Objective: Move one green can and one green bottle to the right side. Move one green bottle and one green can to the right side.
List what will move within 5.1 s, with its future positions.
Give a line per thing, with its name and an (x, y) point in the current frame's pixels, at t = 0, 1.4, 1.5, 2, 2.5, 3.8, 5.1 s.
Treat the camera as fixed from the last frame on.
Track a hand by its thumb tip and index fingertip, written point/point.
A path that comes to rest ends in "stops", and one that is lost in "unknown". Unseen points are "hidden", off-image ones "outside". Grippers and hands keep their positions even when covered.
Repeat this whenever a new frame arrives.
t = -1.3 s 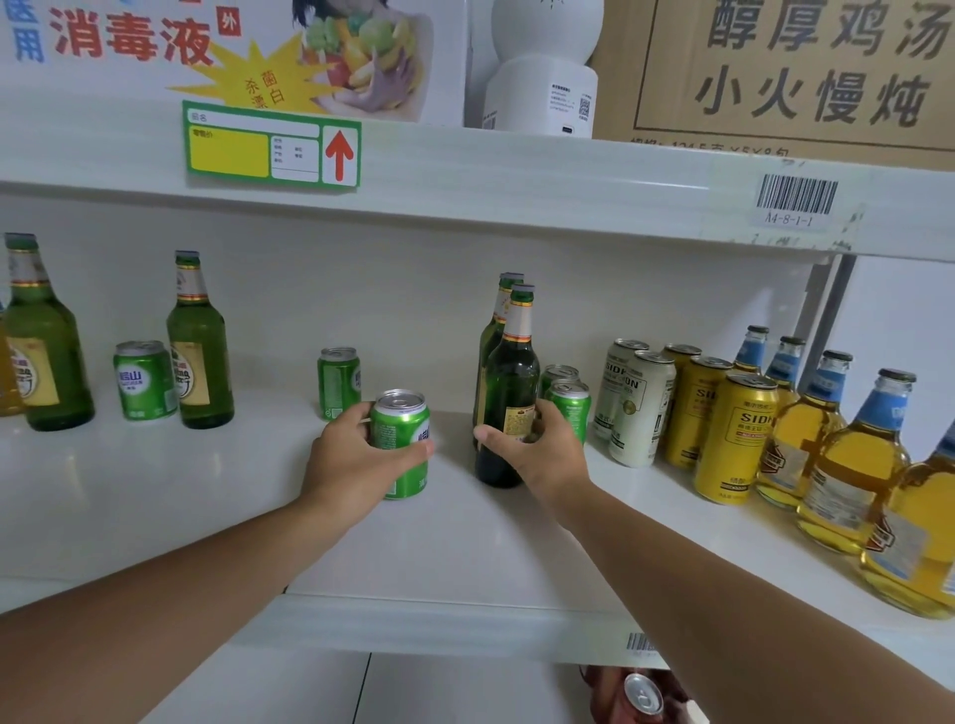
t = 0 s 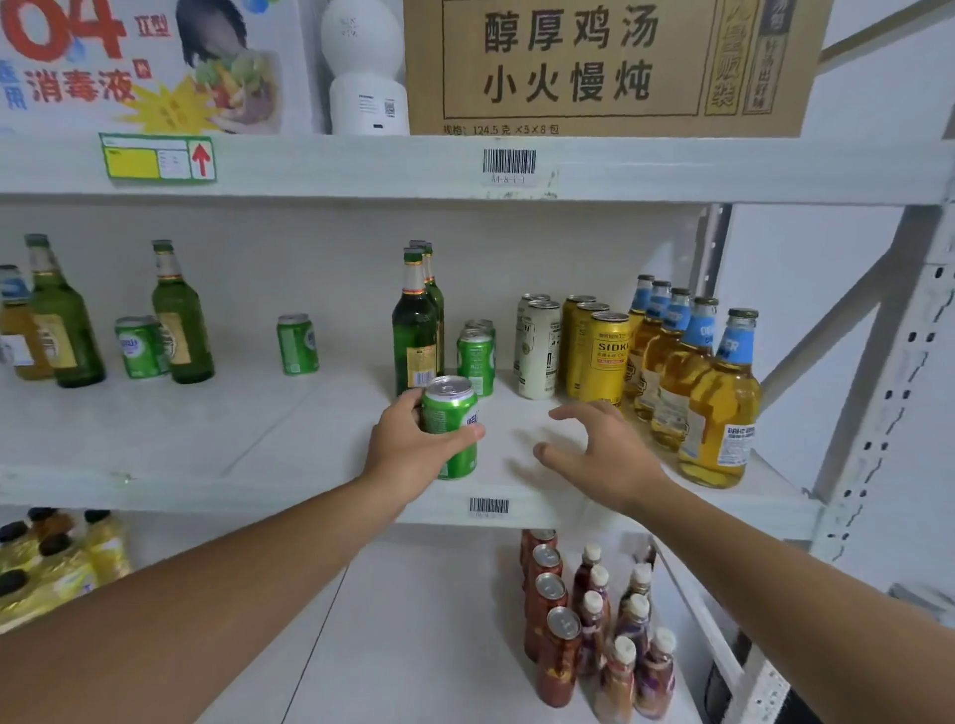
green beer can: (451, 427) (479, 375) stops
green glass beer bottle: (181, 319) (181, 319) (181, 319) (181, 319) (181, 319) (181, 319) (154, 337)
green beer can: (297, 343) (297, 343) (297, 343) (297, 343) (297, 343) (297, 343) (285, 365)
left hand: (482, 430)/(454, 400) (502, 379)/(473, 376) (505, 382)/(475, 381) (428, 411)/(409, 391) (203, 458)/(175, 439) (170, 344)/(141, 335) (184, 346)/(166, 342)
right hand: (539, 446)/(551, 412) (533, 424)/(537, 403) (535, 423)/(539, 402) (485, 424)/(488, 396) (318, 440)/(321, 411) (277, 347)/(318, 321) (257, 365)/(295, 345)

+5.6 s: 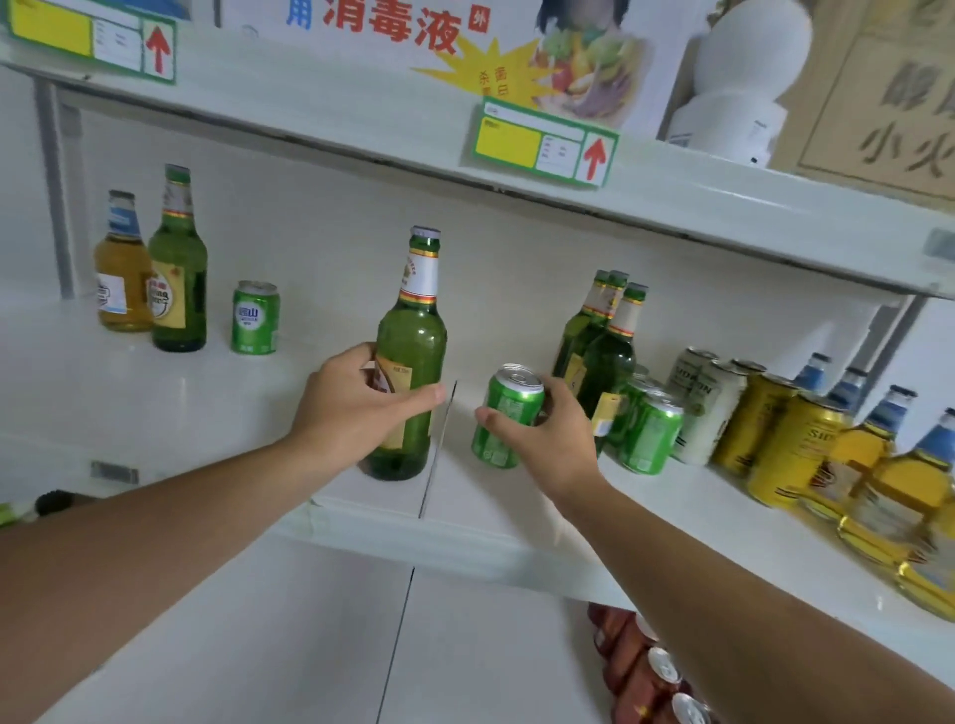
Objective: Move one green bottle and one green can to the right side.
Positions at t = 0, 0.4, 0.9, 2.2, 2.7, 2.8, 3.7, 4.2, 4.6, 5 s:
green glass beer bottle: (407, 366) (570, 433) (647, 441) (616, 405) (613, 400) (611, 400) (622, 402) stops
green beer can: (507, 417) (687, 490) (779, 525) (673, 462) stops
left hand: (443, 392)/(416, 377) (611, 456)/(566, 437) (685, 463)/(635, 441) (648, 429)/(599, 416) (643, 425)/(592, 411) (638, 424)/(591, 410) (647, 428)/(597, 414) (635, 472)/(566, 418) (596, 487)/(545, 420) (490, 526)/(436, 467)
right hand: (482, 412)/(525, 382) (677, 490)/(701, 444) (775, 529)/(790, 485) (659, 461)/(687, 431) (655, 459)/(682, 432) (655, 459)/(682, 432) (655, 461)/(684, 430) (679, 480)/(715, 430) (698, 528)/(701, 467) (642, 542)/(621, 485)

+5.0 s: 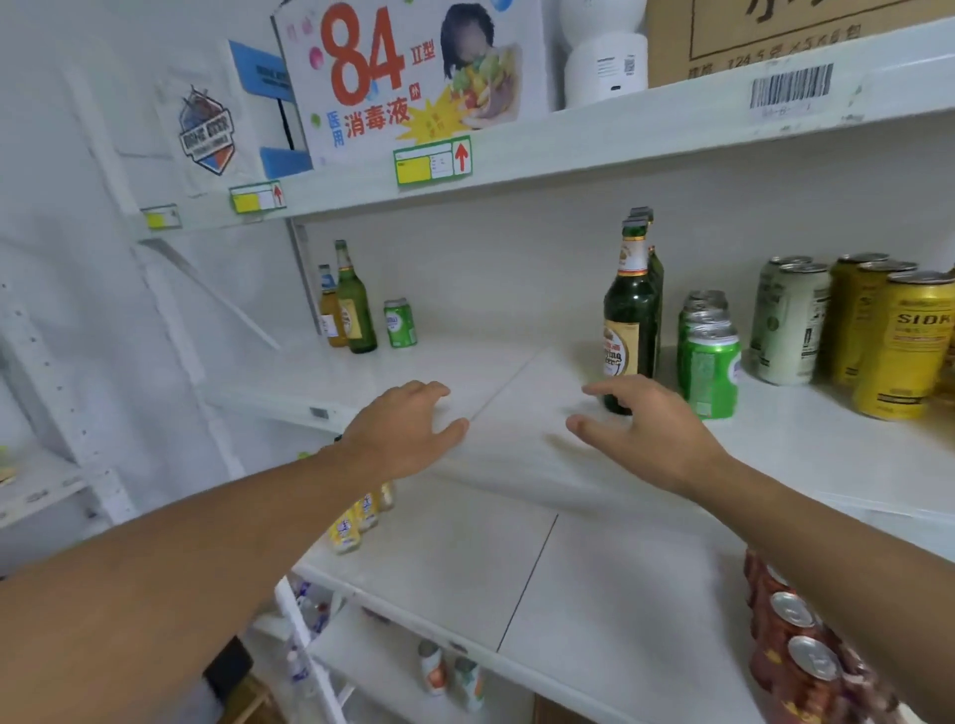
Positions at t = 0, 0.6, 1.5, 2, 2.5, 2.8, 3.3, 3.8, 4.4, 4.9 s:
green glass beer bottle: (354, 303) (354, 303) (354, 303) (354, 303) (352, 300) (352, 299) (329, 309) (321, 318) (391, 336) (568, 327)
green beer can: (400, 322) (400, 322) (400, 322) (400, 322) (397, 323) (401, 324) (400, 324) (405, 332) (490, 369) (709, 398)
left hand: (469, 417)/(448, 387) (272, 421)/(270, 401) (287, 373)/(286, 364) (325, 341)/(319, 336) (359, 315)/(349, 307) (364, 318)/(357, 315) (344, 326)/(332, 322) (338, 339)/(328, 330) (405, 364)/(404, 352) (592, 365)/(575, 348)
right hand: (568, 419)/(583, 387) (377, 403)/(393, 381) (342, 357)/(357, 341) (368, 338)/(381, 329) (376, 324)/(414, 300) (382, 327)/(409, 305) (381, 326)/(405, 303) (384, 336)/(412, 308) (459, 375)/(508, 335) (668, 404)/(740, 347)

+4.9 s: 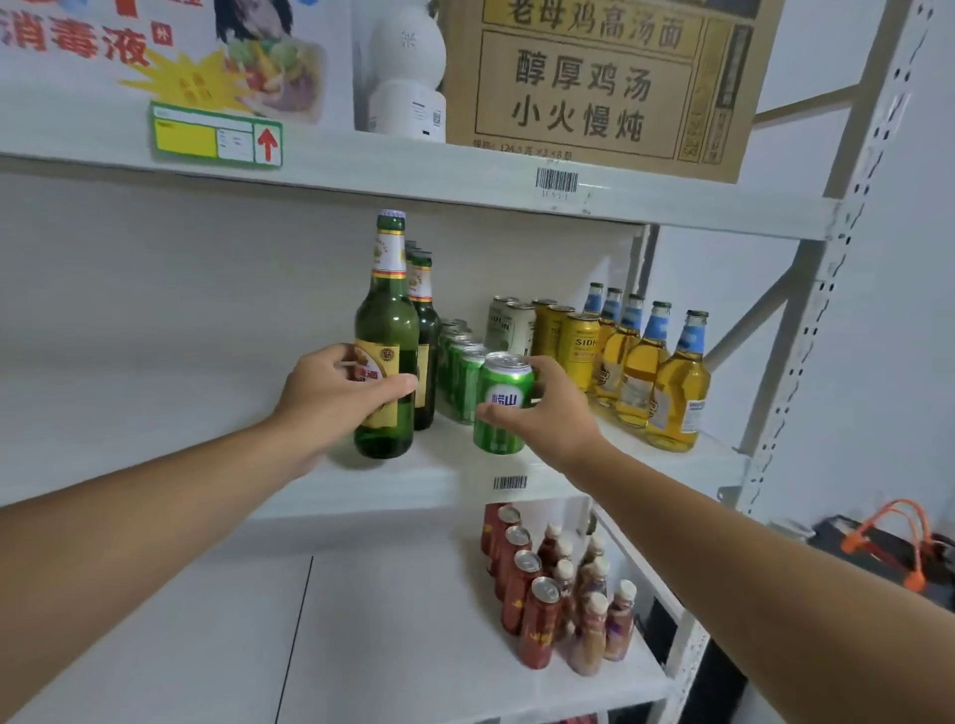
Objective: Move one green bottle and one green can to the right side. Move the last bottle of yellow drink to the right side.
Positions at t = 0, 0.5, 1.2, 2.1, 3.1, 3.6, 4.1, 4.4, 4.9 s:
green glass beer bottle: (386, 346) (412, 368) (416, 362) (422, 361) stops
left hand: (416, 382)/(390, 367) (440, 399)/(410, 386) (443, 398)/(411, 383) (451, 396)/(413, 385) (348, 430)/(304, 395) outside outside outside outside
right hand: (481, 411)/(518, 362) (491, 410)/(525, 364) (471, 415)/(505, 374) (466, 415)/(501, 383) (462, 422)/(479, 383) (119, 458)/(156, 412) outside outside outside

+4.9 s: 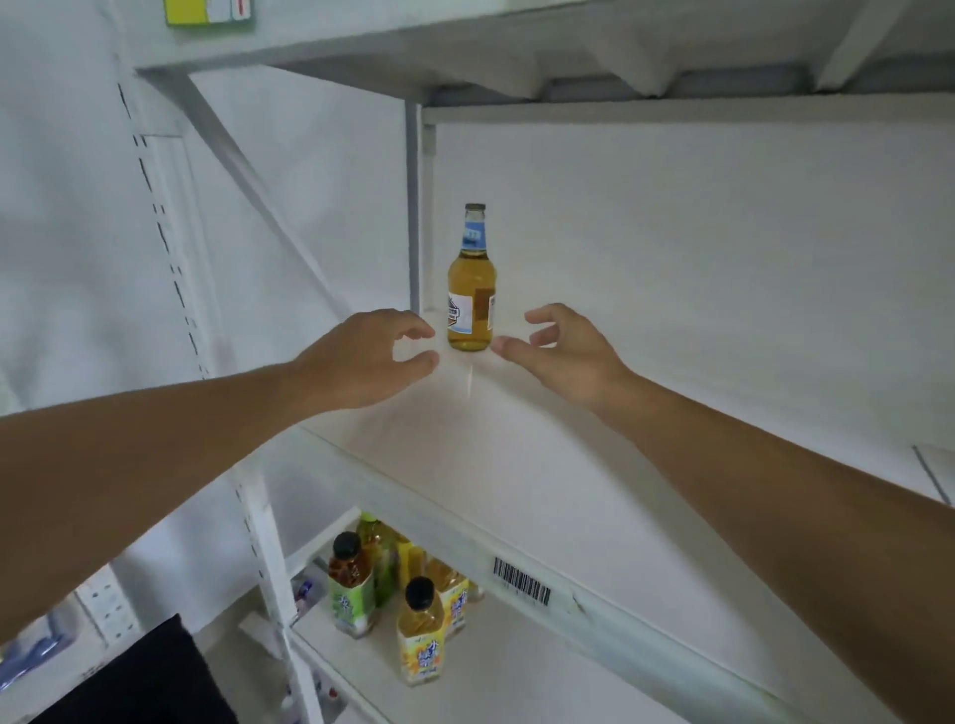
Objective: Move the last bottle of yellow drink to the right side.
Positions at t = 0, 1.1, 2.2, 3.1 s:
yellow drink bottle with blue neck label: (472, 287) (583, 303) outside outside
left hand: (440, 355)/(433, 335) (474, 352)/(478, 344) outside (921, 471)/(936, 448)
right hand: (492, 339)/(524, 319) (543, 320)/(587, 298) outside outside

